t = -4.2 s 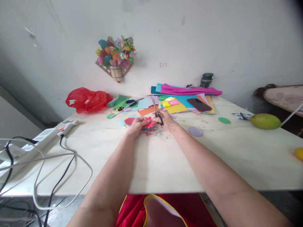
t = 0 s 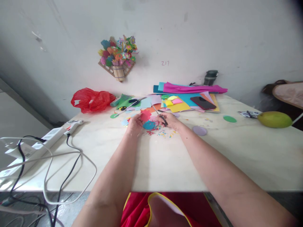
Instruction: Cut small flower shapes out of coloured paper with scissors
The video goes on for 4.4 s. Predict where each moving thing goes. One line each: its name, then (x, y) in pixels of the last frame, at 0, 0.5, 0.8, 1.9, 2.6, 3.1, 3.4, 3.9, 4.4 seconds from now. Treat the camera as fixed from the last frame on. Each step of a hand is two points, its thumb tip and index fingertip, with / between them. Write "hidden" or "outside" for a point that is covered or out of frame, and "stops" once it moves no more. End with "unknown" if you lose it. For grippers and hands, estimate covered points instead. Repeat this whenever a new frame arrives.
black-handled scissors: (160, 115) (161, 115) (161, 115) (162, 114) (162, 114) (162, 113) (161, 114) (161, 118) (161, 122)
red paper flower: (145, 116) (132, 114) (132, 120) stops
blue paper circle: (149, 125) (149, 125) (149, 125) (151, 122) (149, 120) (148, 119) (147, 118) (149, 117) (152, 116)
left hand: (142, 114)/(141, 113) (130, 109)/(129, 111) unknown
right hand: (153, 119)/(157, 119) (154, 119)/(158, 118) (153, 119)/(158, 118) (160, 118)/(162, 115) (161, 118)/(163, 115) (162, 118)/(164, 113) (163, 118)/(164, 114) (162, 120)/(163, 119) (156, 116)/(155, 118)

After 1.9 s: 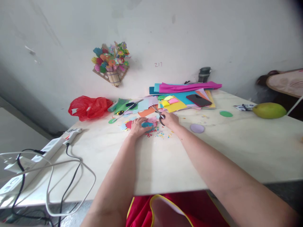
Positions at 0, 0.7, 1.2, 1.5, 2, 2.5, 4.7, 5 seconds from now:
black-handled scissors: (160, 115) (160, 114) (159, 114) (159, 115) (159, 119) (159, 123) hidden hidden
blue paper circle: (147, 125) (146, 123) (145, 121) (144, 121) (145, 120) (147, 118) (150, 114) (141, 119)
left hand: (151, 128)/(149, 122) (149, 126)/(148, 119) (148, 124)/(146, 119) (147, 123)/(144, 118) (145, 117)/(141, 124) (147, 114)/(144, 121) (136, 111)/(140, 120) (141, 115)/(139, 121)
right hand: (158, 119)/(160, 116) (159, 119)/(161, 116) (160, 118)/(162, 114) (161, 118)/(162, 114) (160, 121)/(161, 119) (154, 117)/(153, 120) (154, 116)/(152, 117) (149, 121)/(147, 118)

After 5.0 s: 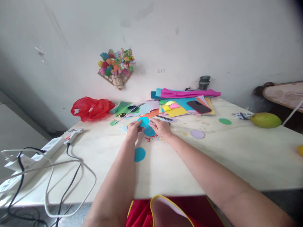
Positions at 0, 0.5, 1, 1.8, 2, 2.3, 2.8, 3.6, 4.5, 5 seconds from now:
blue paper circle: (144, 122) (133, 116) (147, 126) (154, 126) (154, 125) (154, 125) (153, 123) stops
blue paper circle: (139, 154) (140, 141) hidden hidden hidden hidden hidden hidden hidden hidden
lavender paper flower: hidden hidden hidden (174, 120) (173, 120) (169, 119) (164, 120) (168, 116) (155, 121) (163, 114)
left hand: (143, 118)/(141, 124) (131, 114)/(131, 120) (146, 122)/(145, 126) (156, 124)/(152, 129) (156, 124)/(153, 128) (155, 123)/(153, 127) (153, 122)/(151, 125) (153, 122)/(151, 123) (155, 124)/(152, 126) (154, 123)/(149, 126)
right hand: (150, 124)/(148, 122) (138, 145)/(135, 142) (176, 116)/(174, 113) (174, 120)/(172, 119) (173, 120)/(172, 119) (173, 121)/(171, 120) (169, 121)/(167, 122) (171, 112)/(171, 115) (157, 118)/(159, 119) (164, 110)/(168, 113)

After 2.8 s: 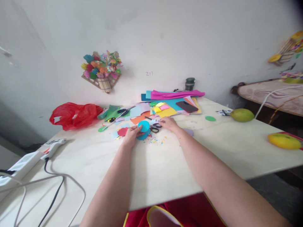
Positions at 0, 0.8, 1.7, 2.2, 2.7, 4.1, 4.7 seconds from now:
lavender paper flower: (155, 122) (159, 117) (146, 124) (154, 116) (152, 118) (155, 127) (155, 127)
right hand: (160, 123)/(159, 124) (161, 114)/(162, 117) (148, 120)/(150, 121) (155, 112)/(158, 115) (154, 113)/(156, 116) (147, 124)/(147, 123) (150, 123)/(146, 123)

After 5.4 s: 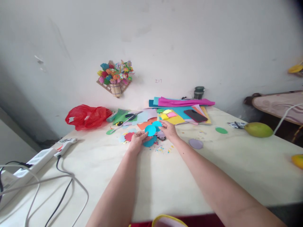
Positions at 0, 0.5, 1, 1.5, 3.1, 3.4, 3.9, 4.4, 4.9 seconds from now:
blue paper circle: (157, 125) (164, 123) (158, 125) (168, 126) (172, 129) stops
lavender paper flower: (161, 134) (161, 134) (161, 134) (161, 134) hidden (156, 130) (154, 132) stops
right hand: (158, 127)/(156, 122) (165, 122)/(167, 124) (159, 121)/(161, 124) (171, 126)/(170, 122) unknown

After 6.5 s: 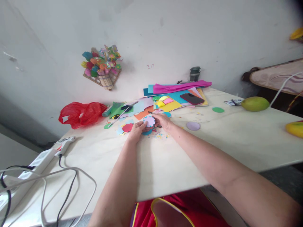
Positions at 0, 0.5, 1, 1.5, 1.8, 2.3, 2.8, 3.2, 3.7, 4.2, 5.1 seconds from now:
right hand: (151, 114)/(151, 118) (150, 117)/(152, 119) (149, 117)/(152, 119) (149, 117)/(152, 119) (151, 115)/(152, 119) (152, 117)/(152, 119) (152, 118)/(152, 119) stops

